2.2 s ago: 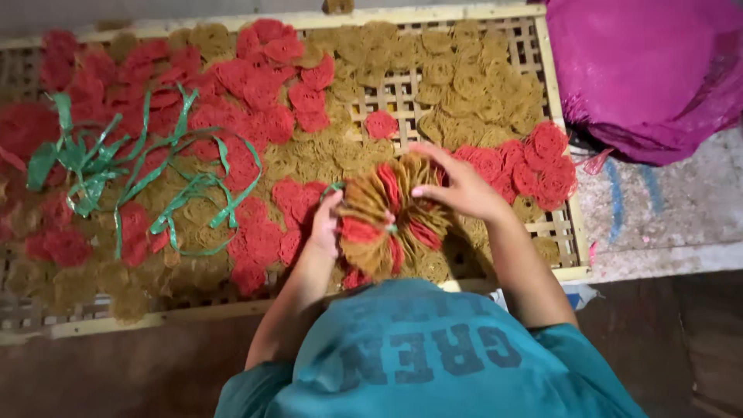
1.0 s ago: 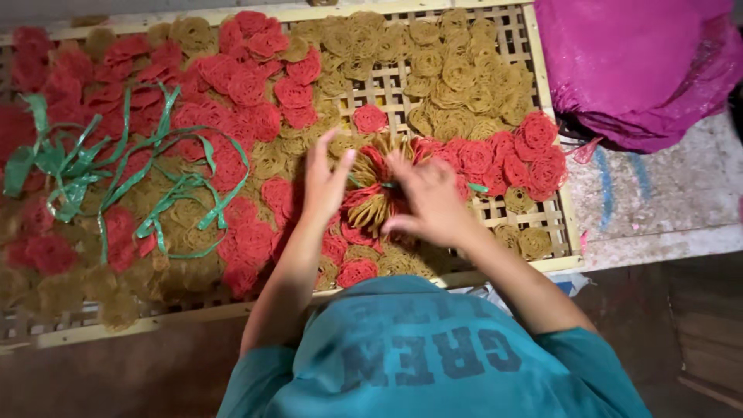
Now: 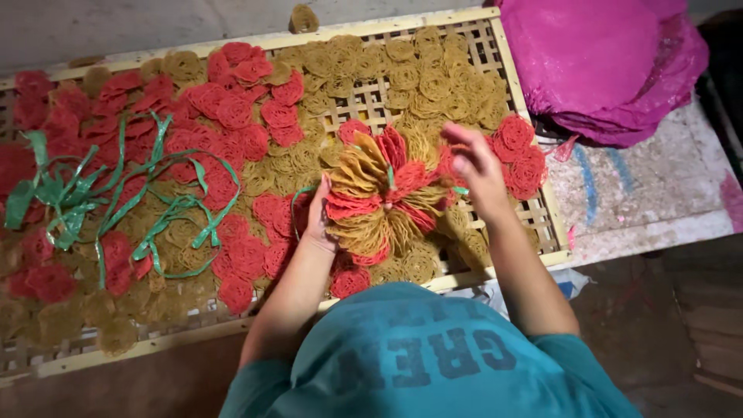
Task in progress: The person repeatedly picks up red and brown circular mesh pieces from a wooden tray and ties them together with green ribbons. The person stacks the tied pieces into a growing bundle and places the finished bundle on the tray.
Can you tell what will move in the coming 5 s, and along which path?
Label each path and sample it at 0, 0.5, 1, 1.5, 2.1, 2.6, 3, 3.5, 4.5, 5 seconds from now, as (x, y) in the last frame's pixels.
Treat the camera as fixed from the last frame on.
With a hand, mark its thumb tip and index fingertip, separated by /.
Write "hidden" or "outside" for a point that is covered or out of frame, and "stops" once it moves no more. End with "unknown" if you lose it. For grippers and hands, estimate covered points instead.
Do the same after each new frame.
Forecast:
ring bundle of red and brown mesh pieces: (385, 195) (316, 163) (511, 204) (598, 185) (591, 201) stops
green plastic ribbon: (460, 190) (460, 190) (460, 190) (460, 190) (460, 190) (460, 190) (372, 208) (348, 166) (379, 201) (361, 239)
left hand: (326, 170)/(365, 163) (255, 154)/(315, 146) (453, 227)/(457, 173) (428, 228)/(428, 198) (351, 228)/(343, 205) (296, 260)/(290, 240) (293, 264)/(288, 241) (288, 191)/(303, 208) (348, 220)/(353, 189) (348, 233)/(349, 236)
right hand: (444, 161)/(445, 122) (437, 180)/(443, 161) (590, 198)/(521, 181) (562, 184)/(589, 172) (649, 203)/(670, 192) (417, 195)/(411, 184) (385, 197)/(387, 189) (435, 142)/(424, 155) (386, 208)/(380, 225) (358, 245)/(358, 235)

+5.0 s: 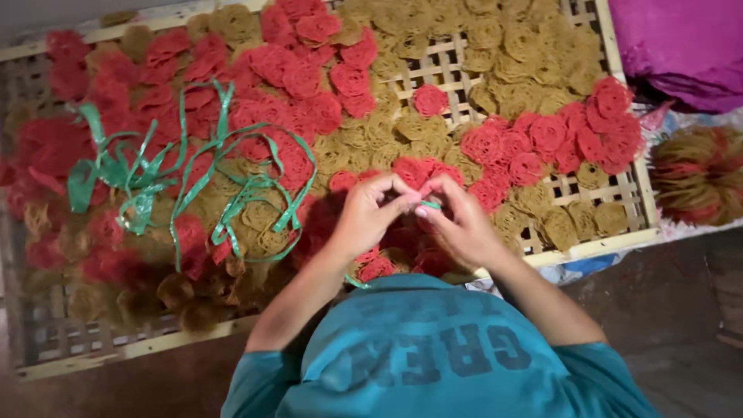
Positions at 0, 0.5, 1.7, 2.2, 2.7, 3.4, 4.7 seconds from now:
green plastic ribbon: (427, 206) (399, 211) (364, 231) (411, 188) (388, 241) (368, 236) (402, 197)
brown round mesh piece: hidden (323, 148) (387, 186) (427, 198) hidden hidden hidden
brown round mesh piece: hidden hidden hidden hidden (342, 156) (387, 177) (430, 204)
left hand: (412, 198)/(412, 201) (344, 158)/(335, 144) (369, 189)/(381, 168) (396, 194)/(397, 187) (356, 177)/(350, 152) (370, 179)/(383, 155) (388, 143)/(394, 117)
right hand: (422, 211)/(422, 199) (426, 197)/(423, 199) (396, 187)/(398, 171) (444, 192)/(430, 182) (421, 192)/(415, 193) (401, 188)/(404, 180) (460, 189)/(445, 196)

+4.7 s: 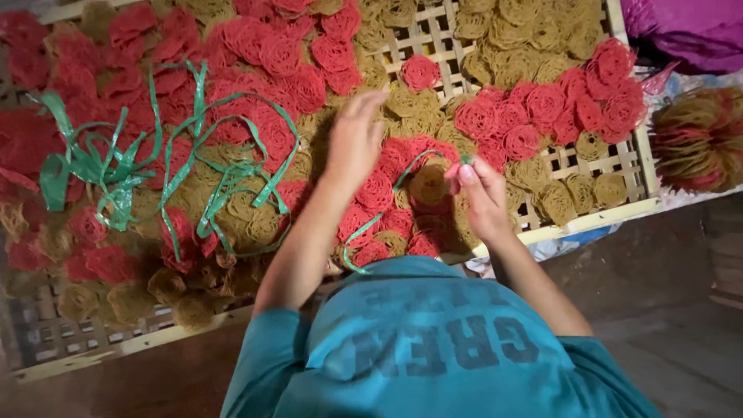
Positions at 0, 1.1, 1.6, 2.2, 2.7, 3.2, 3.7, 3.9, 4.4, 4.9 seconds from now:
green plastic ribbon: (401, 180) (366, 223) (371, 218) (373, 216) (362, 260) (358, 261) (443, 164) (412, 166) (409, 158) (403, 173)
brown round mesh piece: hidden (385, 143) (388, 154) (390, 156) (431, 150) (439, 165) (450, 171) (445, 179) (443, 167) (442, 177)
brown round mesh piece: hidden hidden hidden hidden hidden hidden hidden hidden (371, 77) (369, 62)
left hand: (383, 121)/(388, 92) (369, 146)/(383, 123) (378, 152)/(393, 127) (395, 166)/(415, 133) (428, 144)/(430, 139) (427, 171)/(434, 159) (443, 162)/(448, 156) (434, 122)/(443, 109) (361, 99)/(377, 68) (358, 68)/(359, 55)
right hand: (461, 167)/(446, 175) (409, 155)/(414, 150) (405, 160)/(413, 155) (403, 164)/(407, 156) (441, 149)/(441, 138) (449, 163)/(447, 157) (468, 177)/(463, 155) (461, 155)/(450, 161) (449, 141)/(435, 140) (437, 149)/(428, 139)

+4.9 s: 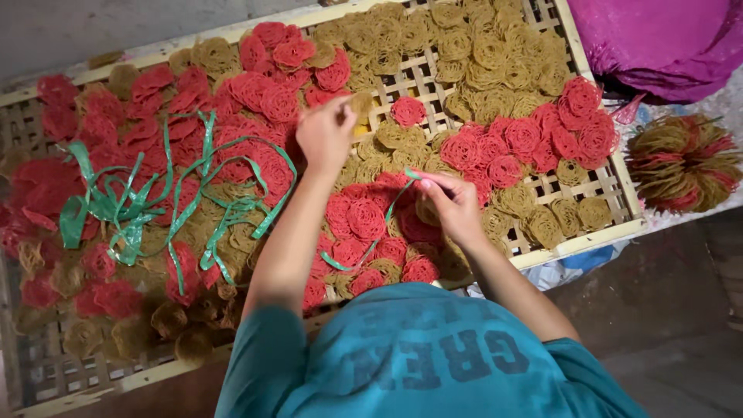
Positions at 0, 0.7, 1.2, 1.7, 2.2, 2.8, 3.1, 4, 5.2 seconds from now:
green plastic ribbon: (392, 207) (383, 192) (384, 188) (384, 195) (415, 176) (443, 183) (448, 178) (384, 203) (357, 249)
brown round mesh piece: (359, 107) (380, 174) (387, 175) (387, 179) (401, 198) (434, 205) (438, 200) hidden hidden
brown round mesh piece: hidden hidden hidden hidden hidden hidden hidden (384, 164) (393, 184)
left hand: (349, 112)/(349, 101) (364, 181)/(364, 168) (372, 186)/(372, 170) (376, 190)/(374, 173) (389, 201)/(394, 192) (440, 174)/(455, 168) (445, 169)/(459, 163) (373, 175)/(382, 162) (383, 183)/(396, 169)
right hand: (422, 183)/(414, 175) (392, 186)/(394, 181) (393, 190)/(397, 186) (392, 189)/(398, 185) (407, 201)/(406, 194) (454, 198)/(444, 183) (459, 195)/(448, 177) (406, 173)/(409, 170) (404, 182)/(409, 181)

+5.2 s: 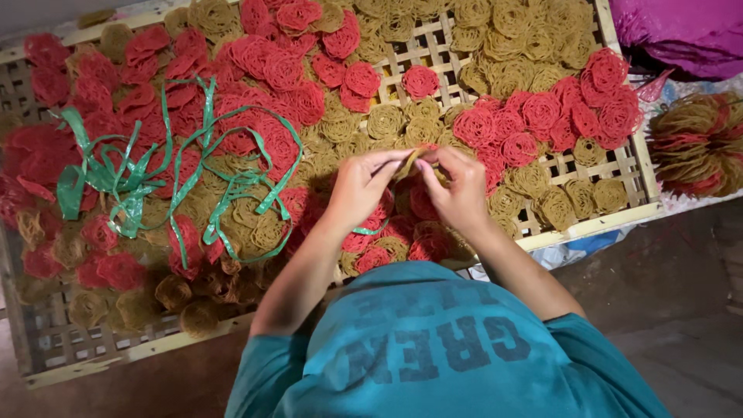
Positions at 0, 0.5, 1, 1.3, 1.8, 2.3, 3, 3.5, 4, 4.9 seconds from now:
green plastic ribbon: (369, 230) (452, 164) (446, 154) (409, 167) (404, 183) (377, 225) (418, 163) (430, 180) (451, 158) (403, 187)
brown round mesh piece: (409, 164) (442, 177) (444, 178) (436, 180) (445, 184) hidden hidden hidden hidden hidden
brown round mesh piece: hidden hidden hidden hidden (391, 114) (400, 152) (415, 153) (438, 158) (446, 180) hidden
left hand: (397, 162)/(412, 148) (427, 156)/(437, 150) (440, 131)/(432, 119) (439, 98)/(447, 82) (387, 118)/(384, 107) (394, 160)/(392, 140) (399, 178)/(404, 149) (420, 161)/(429, 150) (439, 141)/(452, 131) (345, 128)/(353, 111)
right hand: (420, 161)/(425, 160) (457, 148)/(453, 165) (463, 168)/(468, 162) (469, 129)/(455, 142) (455, 145)/(449, 151) (415, 156)/(420, 151) (419, 166)/(423, 157) (446, 157)/(441, 159) (464, 168)/(476, 166) (421, 166)/(420, 171)

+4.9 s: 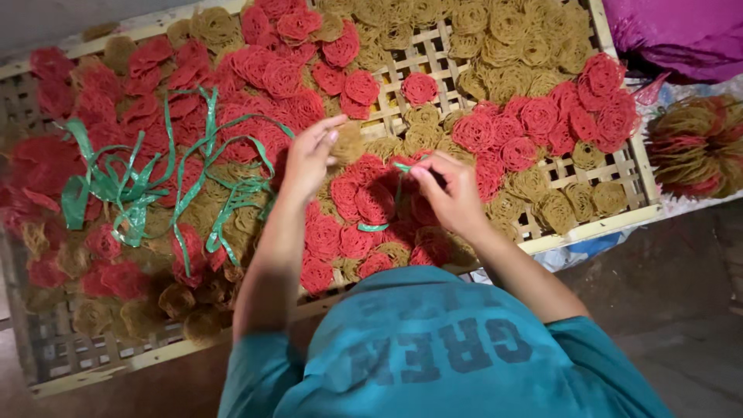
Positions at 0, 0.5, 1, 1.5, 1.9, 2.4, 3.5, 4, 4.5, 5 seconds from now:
green plastic ribbon: (398, 192) (377, 224) (377, 225) (376, 225) (376, 225) (377, 225) (376, 223) (377, 224) (380, 225) hidden
brown round mesh piece: (346, 142) (378, 157) (388, 160) (388, 158) (389, 155) (393, 158) (392, 156) (395, 161) (403, 166) (446, 161)
left hand: (340, 134)/(348, 117) (362, 156)/(373, 131) (373, 167)/(382, 138) (374, 161)/(384, 135) (378, 162)/(385, 133) (386, 174)/(394, 160) (375, 173)/(380, 172) (380, 175)/(387, 175) (385, 181)/(390, 171) (431, 161)/(436, 152)
right hand: (415, 170)/(415, 175) (397, 172)/(401, 172) (400, 170)/(403, 171) (397, 174)/(401, 171) (396, 175)/(404, 171) (401, 170)/(406, 171) (415, 177)/(410, 166) (410, 182)/(411, 175) (413, 194)/(408, 182) (453, 163)/(463, 142)

